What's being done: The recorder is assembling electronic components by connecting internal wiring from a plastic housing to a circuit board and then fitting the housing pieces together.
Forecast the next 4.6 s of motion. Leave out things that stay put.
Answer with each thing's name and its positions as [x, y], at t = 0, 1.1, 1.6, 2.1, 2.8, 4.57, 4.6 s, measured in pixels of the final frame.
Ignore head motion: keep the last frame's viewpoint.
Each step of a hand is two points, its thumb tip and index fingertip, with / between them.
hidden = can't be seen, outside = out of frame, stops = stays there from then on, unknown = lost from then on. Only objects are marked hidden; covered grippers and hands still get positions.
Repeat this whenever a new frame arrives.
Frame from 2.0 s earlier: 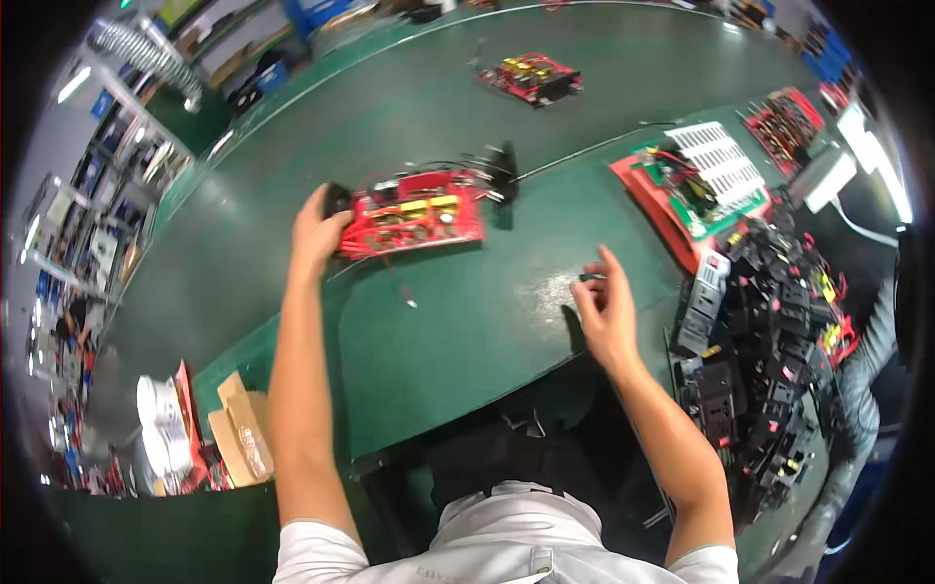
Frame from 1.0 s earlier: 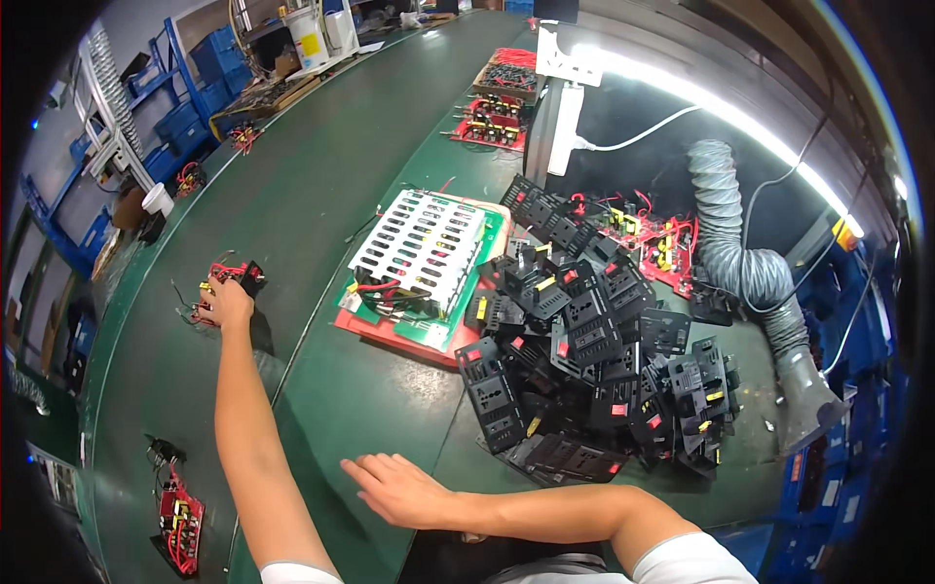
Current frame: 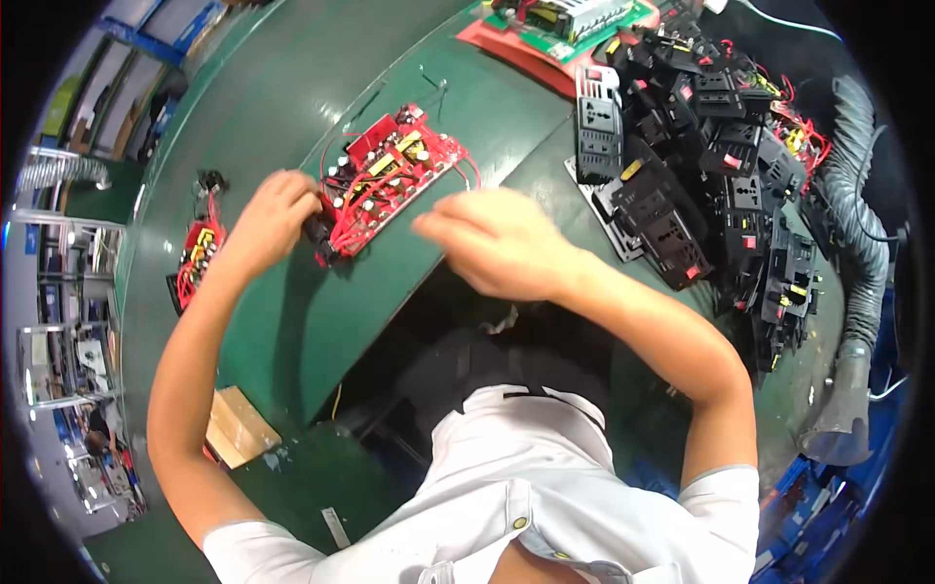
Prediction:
red circuit board with loose wires: [383, 182] [371, 192] [371, 192] [371, 192] [317, 191] [342, 218] [342, 218]
black plastic socket panel: [598, 124] [598, 124] [598, 124] [598, 124] [598, 124] [456, 127] [455, 127]
left hand: [293, 219]/[312, 204] [505, 332]/[518, 314] [505, 323]/[522, 307] [541, 327]/[554, 310] [280, 215]/[260, 192] [421, 146]/[415, 102] [421, 145]/[415, 96]
right hand: [457, 251]/[423, 228] [518, 235]/[506, 217] [524, 239]/[507, 218] [523, 233]/[510, 213] [469, 240]/[476, 234] [458, 129]/[455, 100] [456, 129]/[454, 100]

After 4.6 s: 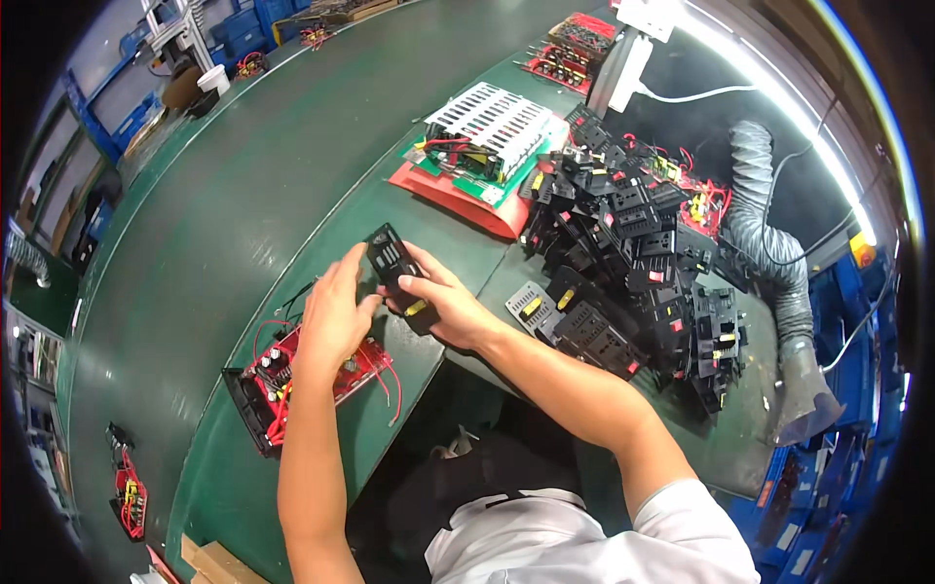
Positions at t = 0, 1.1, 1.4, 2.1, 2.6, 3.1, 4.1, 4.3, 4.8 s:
black plastic socket panel: [400, 276] [435, 245] [417, 255] [406, 264] [407, 262] [404, 263] [388, 269] stops
left hand: [369, 296]/[359, 245] [365, 276]/[368, 241] [375, 302]/[376, 286] [341, 275]/[339, 269] [344, 281]/[344, 289] [332, 271]/[332, 260] [355, 282]/[361, 271] [350, 282]/[357, 268] [359, 283]/[362, 273]
right hand: [402, 279]/[394, 246] [448, 231]/[422, 237] [424, 254]/[408, 245] [407, 270]/[396, 259] [408, 270]/[398, 261] [406, 270]/[395, 259] [387, 291]/[383, 254] stops

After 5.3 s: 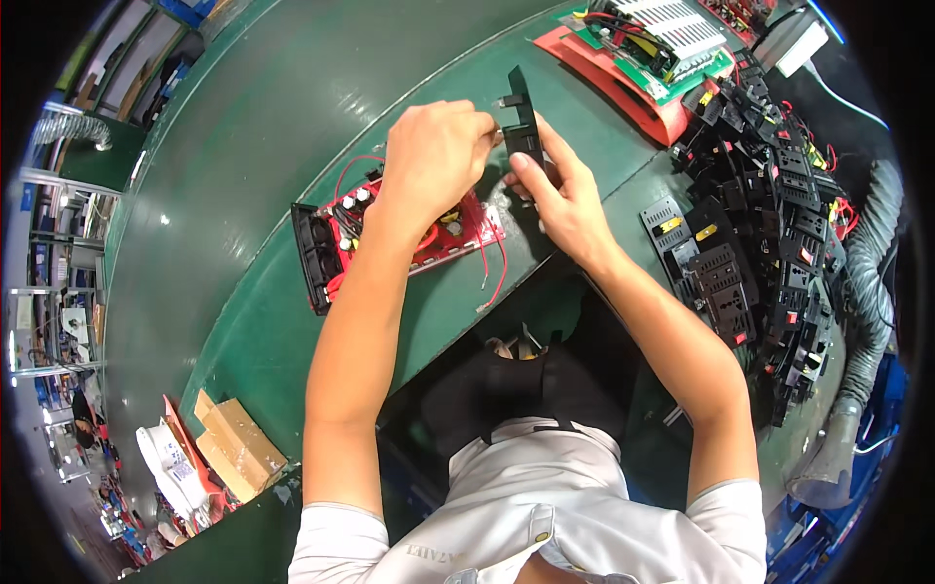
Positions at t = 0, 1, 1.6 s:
left hand: [489, 134]/[483, 131] [461, 98]/[472, 95] [473, 126]/[470, 118]

